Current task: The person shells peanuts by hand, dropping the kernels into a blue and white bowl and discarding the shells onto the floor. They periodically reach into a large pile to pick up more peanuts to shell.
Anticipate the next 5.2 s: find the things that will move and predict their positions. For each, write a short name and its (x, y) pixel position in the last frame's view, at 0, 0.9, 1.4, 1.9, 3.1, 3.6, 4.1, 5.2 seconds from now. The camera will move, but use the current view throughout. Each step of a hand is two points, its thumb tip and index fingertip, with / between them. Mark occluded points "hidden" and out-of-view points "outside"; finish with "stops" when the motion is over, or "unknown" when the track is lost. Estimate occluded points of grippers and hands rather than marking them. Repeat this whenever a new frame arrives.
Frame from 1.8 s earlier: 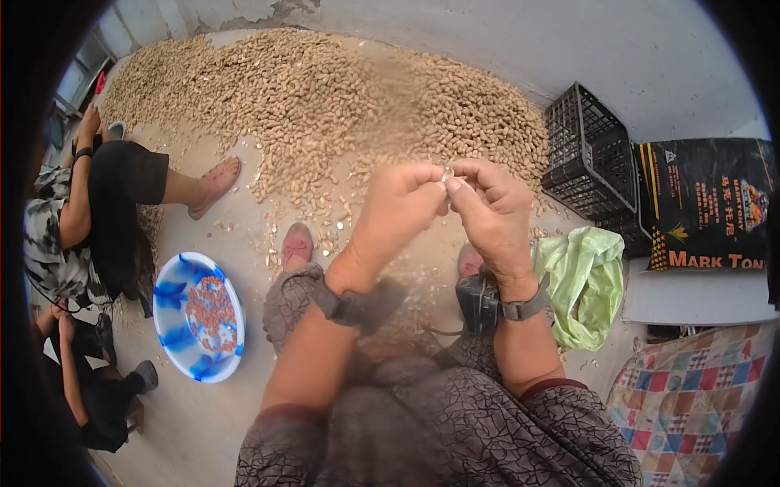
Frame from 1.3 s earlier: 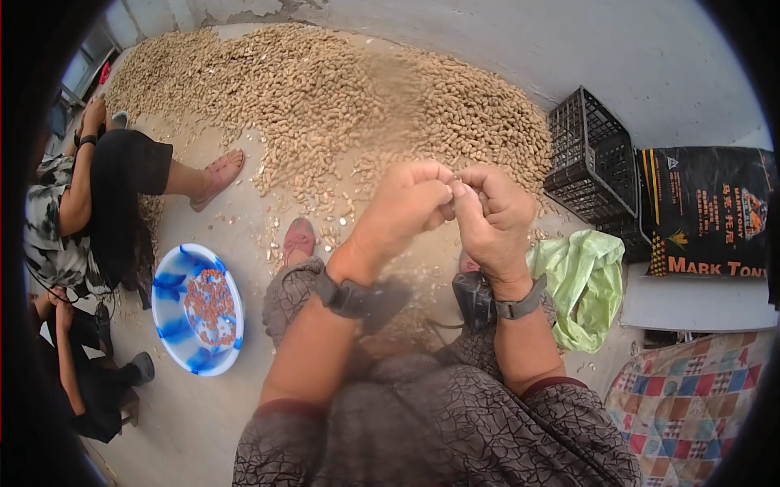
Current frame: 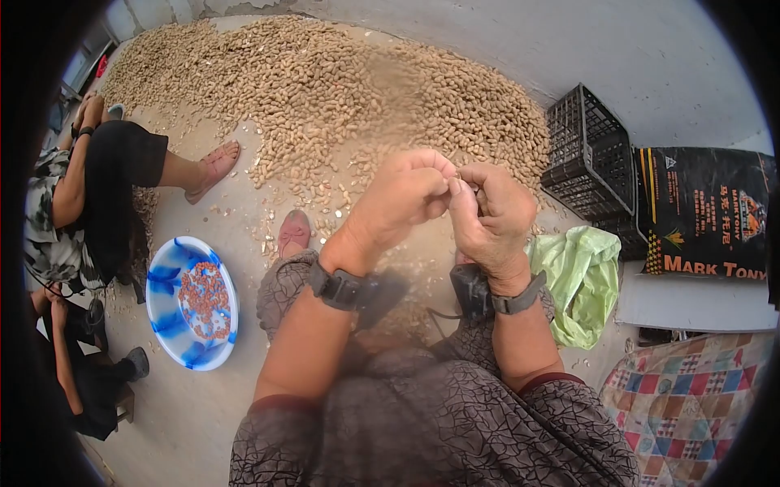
left hand: (445, 181)/(462, 177) (421, 156)/(433, 163) (457, 168)/(470, 166) (446, 159)/(454, 175) (478, 174)/(493, 178) (462, 171)/(485, 186) (467, 179)/(491, 172) (465, 175)/(485, 166)
right hand: (466, 185)/(463, 176) (478, 166)/(475, 167) (490, 146)/(448, 172) (479, 154)/(457, 171) (468, 177)/(451, 164) (475, 172)/(447, 173) (468, 173)/(441, 171) (466, 172)/(440, 169)

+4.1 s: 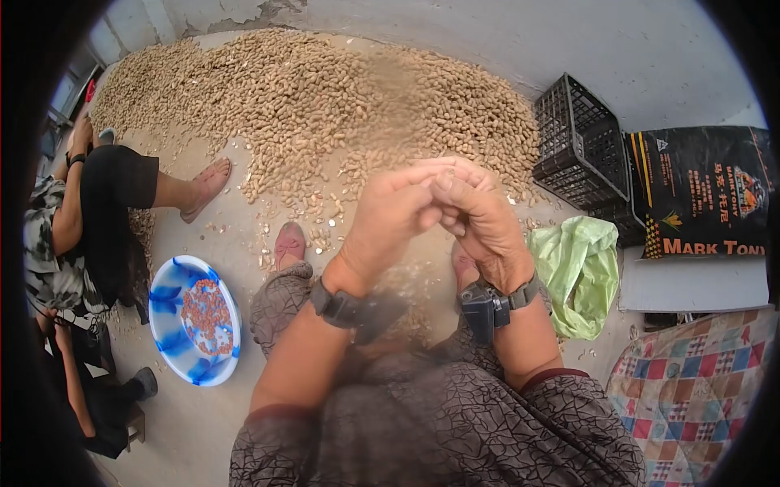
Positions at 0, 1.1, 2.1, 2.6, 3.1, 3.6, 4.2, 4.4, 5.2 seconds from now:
peanut pod: (436, 178) hidden (419, 169) (434, 174) (433, 176) (438, 167) (436, 170) (436, 177) hidden
left hand: (443, 181)/(467, 171) (440, 177)/(462, 166) (404, 162)/(421, 154) (427, 180)/(441, 175) (418, 175)/(428, 178) (413, 169)/(432, 173) (426, 164)/(436, 185) (424, 166)/(436, 171) (418, 184)/(428, 195)
right hand: (442, 174)/(417, 175) (440, 174)/(416, 172) (435, 164)/(429, 179) (440, 173)/(437, 189) (433, 183)/(431, 192) (431, 174)/(428, 188) (447, 168)/(443, 174) (448, 166)/(443, 169) (424, 181)/(418, 176)

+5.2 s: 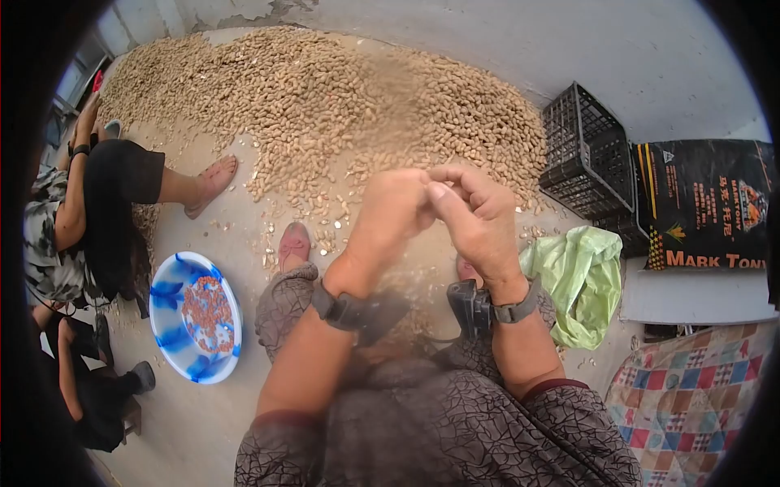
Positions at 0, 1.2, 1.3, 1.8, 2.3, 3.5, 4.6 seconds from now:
peanut pod: hidden hidden hidden (459, 209) (442, 178) hidden (442, 177)
left hand: (432, 192)/(441, 203) (405, 166)/(424, 176) (406, 163)/(424, 179) (456, 198)/(467, 200) (432, 170)/(440, 183) (441, 175)/(465, 212) (434, 169)/(466, 190)
right hand: (438, 189)/(432, 184) (475, 163)/(450, 187) (473, 159)/(445, 190) (470, 160)/(437, 185) (445, 182)/(447, 182) (457, 188)/(431, 188) (450, 177)/(429, 185)

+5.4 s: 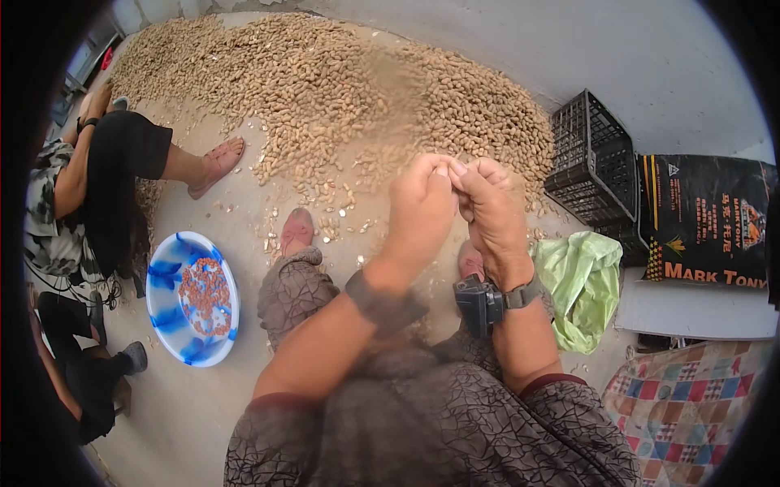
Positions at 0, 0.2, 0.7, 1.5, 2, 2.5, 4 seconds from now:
peanut pod: (451, 166) (448, 166) (441, 167) (460, 171) (445, 177) (461, 176) (474, 160)
left hand: (446, 168)/(464, 169) (439, 166)/(457, 169) (428, 147)/(454, 150) (452, 158)/(460, 181) (434, 149)/(439, 171) (444, 153)/(447, 176) (474, 162)/(471, 180)
right hand: (455, 165)/(458, 183) (452, 167)/(447, 186) (477, 158)/(465, 163) (475, 164)/(470, 175) (450, 182)/(448, 177) (483, 165)/(476, 172) (480, 165)/(475, 177)

